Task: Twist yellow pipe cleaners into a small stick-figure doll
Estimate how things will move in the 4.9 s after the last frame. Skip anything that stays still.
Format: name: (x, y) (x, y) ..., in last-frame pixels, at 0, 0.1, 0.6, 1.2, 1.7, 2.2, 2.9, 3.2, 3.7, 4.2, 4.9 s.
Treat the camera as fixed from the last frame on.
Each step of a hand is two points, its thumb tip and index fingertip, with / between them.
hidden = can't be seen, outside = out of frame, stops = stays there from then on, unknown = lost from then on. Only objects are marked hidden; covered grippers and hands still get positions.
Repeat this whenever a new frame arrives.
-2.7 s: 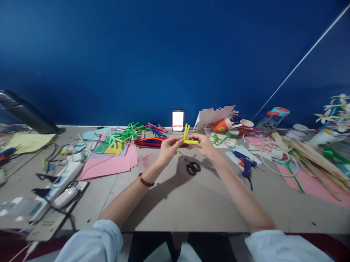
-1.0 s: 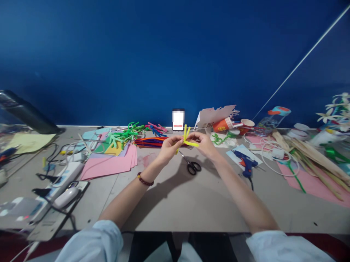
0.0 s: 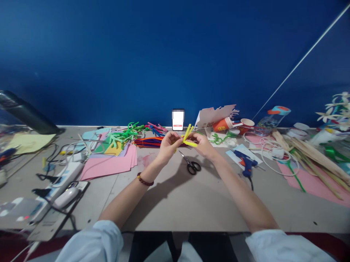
long yellow pipe cleaner: (190, 143) (190, 143) (190, 143) (190, 142) (190, 142) (188, 139) (189, 139) (188, 134) (191, 133) (192, 136) (192, 139)
left hand: (185, 139)/(178, 138) (185, 139)/(178, 138) (185, 139)/(178, 138) (186, 139)/(179, 139) (185, 139)/(179, 138) (185, 141)/(182, 139) (184, 140)/(183, 140) (184, 140)/(183, 139) (185, 141)/(185, 140) (184, 139)/(182, 140) (186, 143)/(185, 146)

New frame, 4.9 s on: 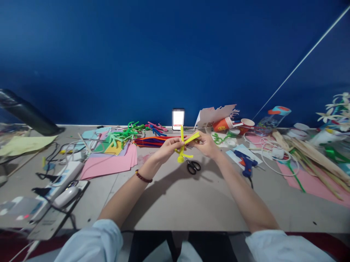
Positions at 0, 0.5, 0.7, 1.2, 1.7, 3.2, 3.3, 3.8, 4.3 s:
yellow pipe-cleaner stick figure: (182, 147) (185, 152) (186, 154) (186, 150) (180, 144) (179, 145) (179, 144) (184, 152) (177, 143)
long yellow pipe cleaner: (192, 139) (197, 147) (198, 151) (195, 146) (214, 149) (214, 145) (214, 145) (216, 137) (215, 143)
left hand: (186, 143)/(185, 146) (190, 150)/(187, 153) (191, 152)/(187, 155) (186, 151)/(185, 153) (182, 141)/(181, 144) (181, 141)/(181, 145) (181, 141)/(182, 145) (188, 151)/(184, 152) (180, 141)/(179, 144)
right hand: (187, 142)/(184, 141) (188, 145)/(190, 146) (189, 146)/(192, 148) (190, 146)/(190, 150) (187, 146)/(179, 147) (186, 146)/(184, 149) (186, 147)/(185, 149) (191, 143)/(191, 146) (188, 142)/(184, 144)

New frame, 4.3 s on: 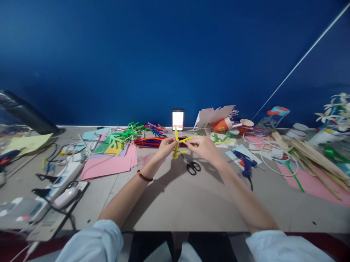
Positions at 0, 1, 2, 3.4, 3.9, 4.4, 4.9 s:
yellow pipe-cleaner stick figure: (177, 144) (180, 149) (181, 148) (179, 146) (183, 156) (178, 146) (180, 146)
long yellow pipe cleaner: (214, 143) (216, 140) (215, 138) (216, 141) (216, 136) (215, 139) (216, 139)
left hand: (180, 142)/(179, 145) (185, 149)/(181, 150) (185, 146)/(182, 148) (183, 142)/(180, 146) (187, 156)/(184, 157) (181, 143)/(179, 147) (182, 143)/(182, 147)
right hand: (188, 143)/(184, 145) (190, 142)/(189, 144) (192, 142)/(188, 143) (192, 142)/(188, 142) (193, 146)/(193, 148) (191, 145)/(188, 147) (194, 144)/(192, 147)

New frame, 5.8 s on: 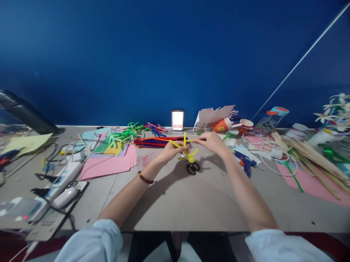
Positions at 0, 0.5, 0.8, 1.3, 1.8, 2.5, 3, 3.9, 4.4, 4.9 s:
yellow pipe-cleaner stick figure: (184, 148) (181, 146) (179, 146) (180, 147) (182, 154) (176, 147) (177, 147) (181, 155) (176, 147) (178, 151)
long yellow pipe cleaner: (197, 141) (188, 144) (218, 146) (217, 143) (197, 147) (218, 143) (217, 139) (222, 138) (187, 146) (191, 150)
left hand: (189, 146)/(188, 149) (185, 141)/(184, 143) (186, 141)/(184, 144) (186, 141)/(184, 144) (189, 154)/(190, 157) (184, 142)/(182, 147) (184, 142)/(183, 146) (191, 157)/(190, 161) (184, 143)/(183, 148) (187, 152)/(187, 157)
right hand: (193, 140)/(196, 144) (188, 142)/(186, 143) (189, 140)/(183, 142) (189, 140)/(183, 142) (192, 145)/(192, 148) (190, 143)/(185, 145) (192, 144)/(189, 147) (194, 147)/(192, 150) (190, 149)/(189, 154) (192, 146)/(191, 150)

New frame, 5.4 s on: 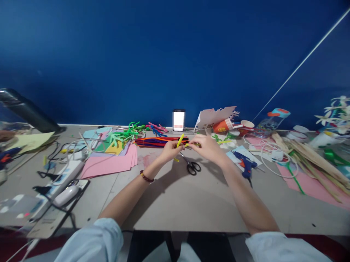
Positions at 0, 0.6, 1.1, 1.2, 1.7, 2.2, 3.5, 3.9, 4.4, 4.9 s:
long yellow pipe cleaner: (188, 146) (187, 142) (191, 148) (191, 147) (187, 141) (188, 141) (185, 138) (186, 137) (187, 139) (190, 149)
left hand: (185, 147)/(184, 150) (183, 142)/(182, 147) (190, 154)/(188, 158) (189, 154)/(188, 157) (182, 139)/(180, 144) (185, 141)/(183, 145) (185, 140)/(184, 144) (184, 138)/(183, 143) (186, 140)/(185, 145) (192, 152)/(188, 154)
right hand: (191, 144)/(188, 146) (192, 143)/(188, 145) (193, 142)/(192, 145) (193, 142)/(192, 145) (191, 144)/(188, 147) (191, 144)/(187, 146) (188, 141)/(183, 140) (190, 139)/(185, 139) (190, 140)/(186, 141) (191, 144)/(190, 148)

